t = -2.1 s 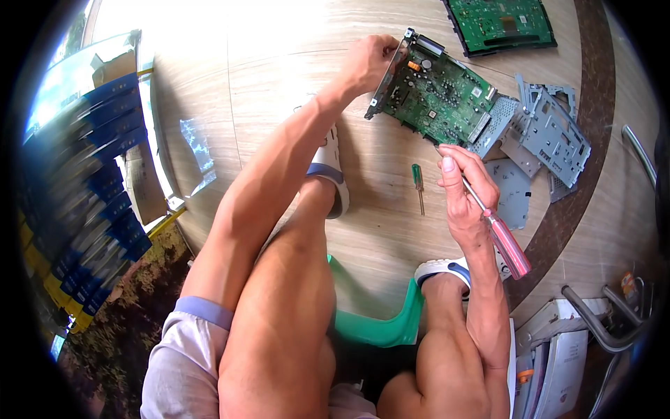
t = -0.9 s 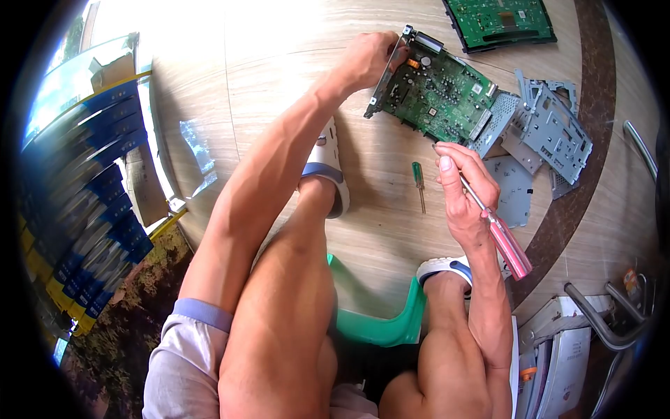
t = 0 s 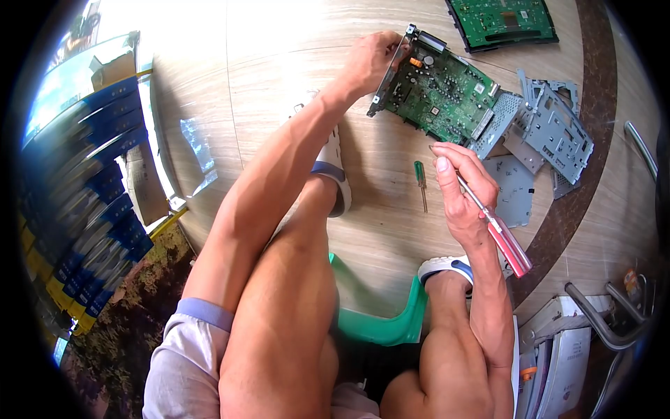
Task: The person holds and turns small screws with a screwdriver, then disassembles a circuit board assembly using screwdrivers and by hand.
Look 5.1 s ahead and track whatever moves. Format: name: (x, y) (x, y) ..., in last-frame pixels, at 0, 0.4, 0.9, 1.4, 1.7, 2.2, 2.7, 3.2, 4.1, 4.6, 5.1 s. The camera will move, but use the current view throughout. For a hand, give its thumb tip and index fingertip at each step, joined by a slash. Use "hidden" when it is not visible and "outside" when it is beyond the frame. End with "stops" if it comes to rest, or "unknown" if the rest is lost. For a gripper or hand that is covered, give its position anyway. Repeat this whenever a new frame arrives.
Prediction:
red-handled screwdriver: (492, 223) (492, 225) (492, 227) (494, 226) (493, 223) (479, 223) (420, 185) (382, 188) (376, 194) stops
small green-handled screwdriver: (422, 182) (422, 182) (422, 182) (422, 182) (422, 182) (422, 182) (422, 182) (422, 182) (443, 54) stops
green circuit board with metal bracket: (441, 91) (439, 92) (439, 91) (439, 93) (440, 93) (441, 93) (440, 95) (438, 95) (430, 97) stops
left hand: (409, 46)/(400, 49) (400, 52)/(403, 50) (403, 51)/(400, 48) (397, 62)/(403, 51) (392, 72)/(406, 55) stops
right hand: (442, 161)/(440, 151) (443, 162)/(440, 151) (443, 163)/(440, 152) (447, 163)/(444, 152) (446, 162)/(443, 152) (430, 168)/(429, 157) (395, 196)/(402, 202) (400, 214)/(413, 216) (453, 58)/(464, 46) (444, 60)/(451, 50) (446, 56)/(454, 48)

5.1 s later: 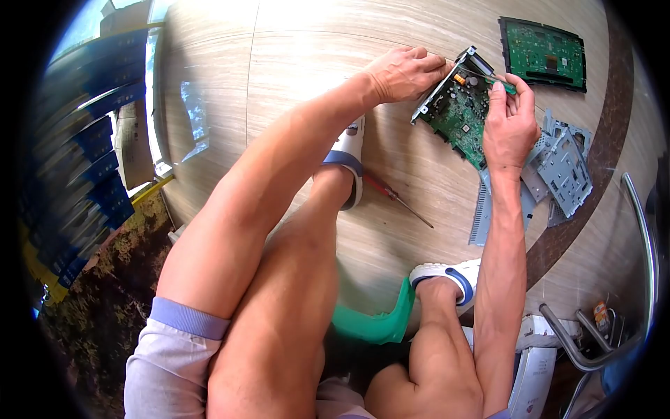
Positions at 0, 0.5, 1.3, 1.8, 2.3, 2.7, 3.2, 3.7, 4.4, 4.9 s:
small green-handled screwdriver: (496, 81) (495, 81) (495, 81) (495, 82) (494, 81) (494, 80) (493, 80) (485, 71) (479, 62) (471, 63)
left hand: (434, 82)/(453, 67) (430, 80)/(455, 66) (430, 80)/(456, 66) (439, 81)/(454, 66) (442, 77)/(457, 67) (443, 76)/(458, 67) (441, 78)/(456, 68) (443, 77)/(454, 67) stops

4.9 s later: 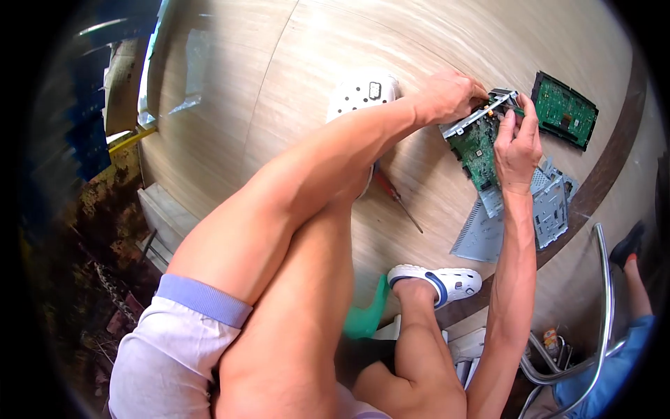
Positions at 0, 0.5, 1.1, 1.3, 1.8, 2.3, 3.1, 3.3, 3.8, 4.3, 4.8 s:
small green-handled screwdriver: (516, 109) (515, 107) (517, 110) (521, 112) (519, 111) (519, 116) (519, 123) (526, 124) (536, 132) (527, 128) (524, 124)
left hand: (481, 104)/(485, 97) (475, 99)/(483, 94) (473, 101)/(482, 95) (472, 101)/(482, 95) (474, 106)/(483, 104) (469, 111)/(478, 109) (466, 113)/(479, 106) (468, 113)/(481, 105) (475, 111)/(487, 104) (463, 120)/(481, 106) (461, 121)/(481, 108)
right hand: (511, 112)/(520, 94) (509, 109)/(518, 100) (511, 111)/(519, 104) (513, 112)/(520, 105) (513, 109)/(519, 103) (513, 120)/(521, 115) (516, 119)/(526, 113) (521, 118)/(531, 115) (532, 128)/(539, 122) (522, 123)/(531, 118) (517, 119)/(527, 113)

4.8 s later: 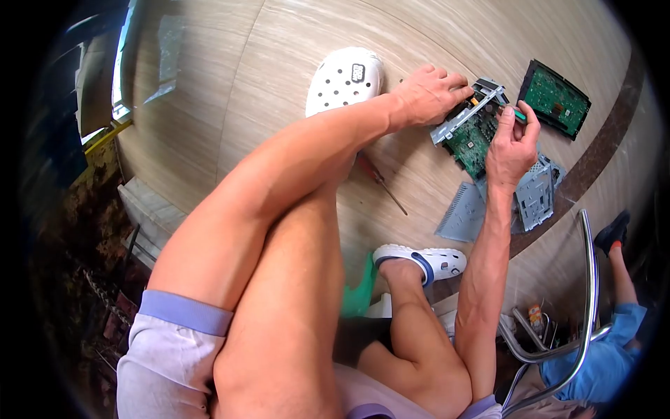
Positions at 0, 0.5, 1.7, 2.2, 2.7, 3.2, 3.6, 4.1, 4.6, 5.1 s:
small green-handled screwdriver: (515, 113) (518, 110) (518, 110) (519, 106) (516, 113) (515, 110) (501, 121) (504, 119) (507, 111) (505, 109)
right hand: (509, 107)/(519, 102) (510, 105)/(519, 100) (509, 104)/(518, 100) (510, 99)/(520, 96) (506, 101)/(514, 103) (502, 99)/(513, 102) (491, 107)/(504, 105) (491, 105)/(498, 109) (495, 98)/(501, 102) (493, 97)/(501, 99)

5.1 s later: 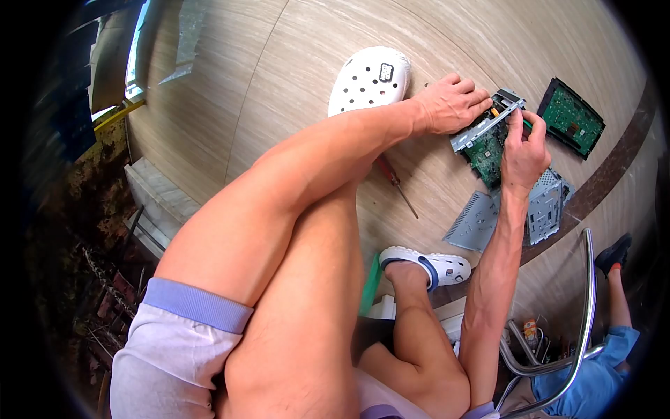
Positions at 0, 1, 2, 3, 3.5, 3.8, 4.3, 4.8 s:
left hand: (471, 115)/(490, 101) (467, 114)/(489, 100) (468, 113)/(489, 101) (467, 113)/(489, 100) (471, 111)/(486, 97) (469, 101)/(474, 90) (467, 99)/(474, 93) (466, 109)/(475, 103)

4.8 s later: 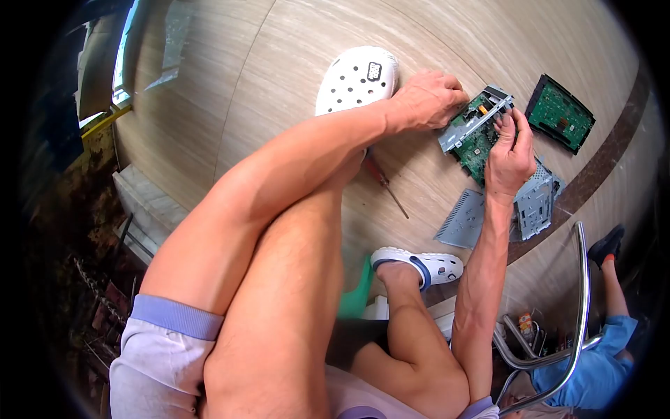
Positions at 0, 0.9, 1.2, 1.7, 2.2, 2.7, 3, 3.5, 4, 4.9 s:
right hand: (506, 116)/(513, 111) (503, 113)/(509, 107) (502, 114)/(508, 108) (501, 112)/(507, 107) (499, 115)/(517, 100) (501, 113)/(519, 99) (504, 114)/(522, 99) (503, 111)/(524, 97) (504, 111)/(519, 97) (502, 110)/(519, 95)

